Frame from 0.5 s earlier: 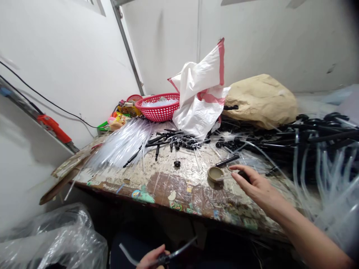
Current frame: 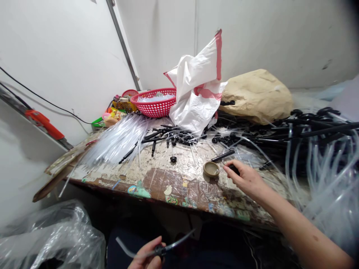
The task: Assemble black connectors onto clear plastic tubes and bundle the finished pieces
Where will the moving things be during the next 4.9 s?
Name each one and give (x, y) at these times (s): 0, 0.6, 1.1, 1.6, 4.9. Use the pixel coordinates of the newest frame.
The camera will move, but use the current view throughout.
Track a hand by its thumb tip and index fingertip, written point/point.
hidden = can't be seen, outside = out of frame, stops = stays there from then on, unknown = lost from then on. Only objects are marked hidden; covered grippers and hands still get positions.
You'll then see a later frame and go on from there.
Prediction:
black connector with curved clear tube: hidden (160, 241) (162, 219) (163, 222) hidden
short clear tube: hidden (182, 232) (177, 217) (176, 220) hidden
black rod with thin clear tube: (234, 170) (240, 190) (198, 209) (197, 212) hidden
right hand: (224, 168)/(224, 170) (222, 169)/(223, 172) (186, 212)/(186, 214) (183, 218)/(184, 217) unknown

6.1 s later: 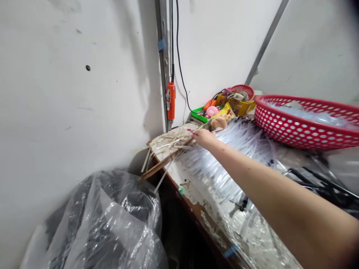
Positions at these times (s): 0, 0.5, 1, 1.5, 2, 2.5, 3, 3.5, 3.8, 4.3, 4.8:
red tie string: (191, 132) outside hidden hidden hidden hidden hidden hidden hidden hidden hidden
right hand: (191, 135)/(193, 135) outside/(351, 174) unknown

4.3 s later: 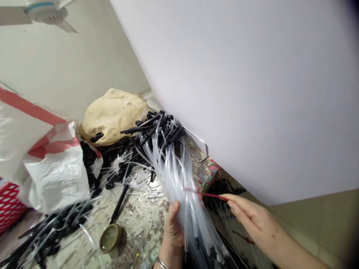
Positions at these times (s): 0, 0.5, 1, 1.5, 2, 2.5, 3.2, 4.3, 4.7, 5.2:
red tie string: (213, 196) (201, 192) (202, 195) (203, 199) (205, 206) (202, 211) (172, 196) (171, 197) (172, 200) (178, 201)
bundle of clear tubes with black connectors: (184, 193) (184, 193) (185, 199) (185, 202) (182, 203) (179, 200) (178, 182) (180, 201) stops
left hand: (179, 201)/(190, 192) (179, 201)/(191, 190) (185, 201)/(189, 192) (183, 206)/(181, 222) (172, 211)/(167, 196) (181, 217)/(182, 200) (194, 213)/(196, 202) (188, 236)/(186, 217) (174, 219)/(173, 207) (175, 206)/(180, 205)
right hand: (229, 203)/(217, 198) (206, 193)/(199, 197) (197, 193)/(193, 201) (208, 193)/(202, 193) (214, 205)/(207, 199) (212, 210)/(209, 199) (169, 209)/(171, 203) (170, 201)/(173, 203) (173, 203)/(174, 206) (206, 199)/(197, 188)

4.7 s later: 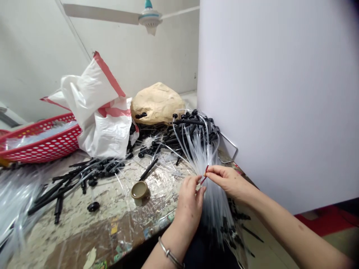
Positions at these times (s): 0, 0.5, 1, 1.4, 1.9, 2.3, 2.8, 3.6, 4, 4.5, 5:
red tie string: (205, 173) (208, 177) (227, 184) (222, 183) (216, 182) (221, 185) (219, 186) (217, 186) (217, 188) (219, 183) (217, 188)
left hand: (203, 188)/(204, 179) (205, 179)/(208, 181) (221, 187)/(224, 190) (219, 189)/(220, 198) (221, 184)/(224, 189) (224, 189)/(225, 188) (221, 186)/(226, 186) (210, 192)/(216, 191) (203, 189)/(207, 193) (212, 177)/(216, 187) (210, 183)/(213, 195)
right hand: (207, 174)/(205, 179) (237, 181)/(227, 173) unknown

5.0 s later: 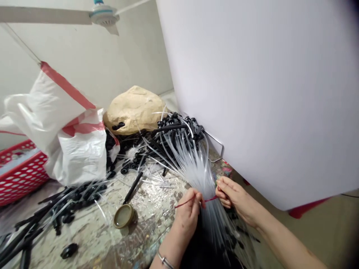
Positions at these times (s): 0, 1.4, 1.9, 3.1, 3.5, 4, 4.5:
left hand: (199, 196)/(204, 207) (211, 197)/(212, 199) (208, 200)/(206, 193) (202, 197)/(205, 190) (201, 197)/(203, 196) (202, 198)/(203, 198) (200, 201)/(201, 203)
right hand: (217, 181)/(223, 194) (223, 207)/(224, 214) (220, 198)/(213, 195) (210, 197)/(211, 203) (209, 194)/(203, 197) (208, 195)/(205, 200) (214, 193)/(216, 198)

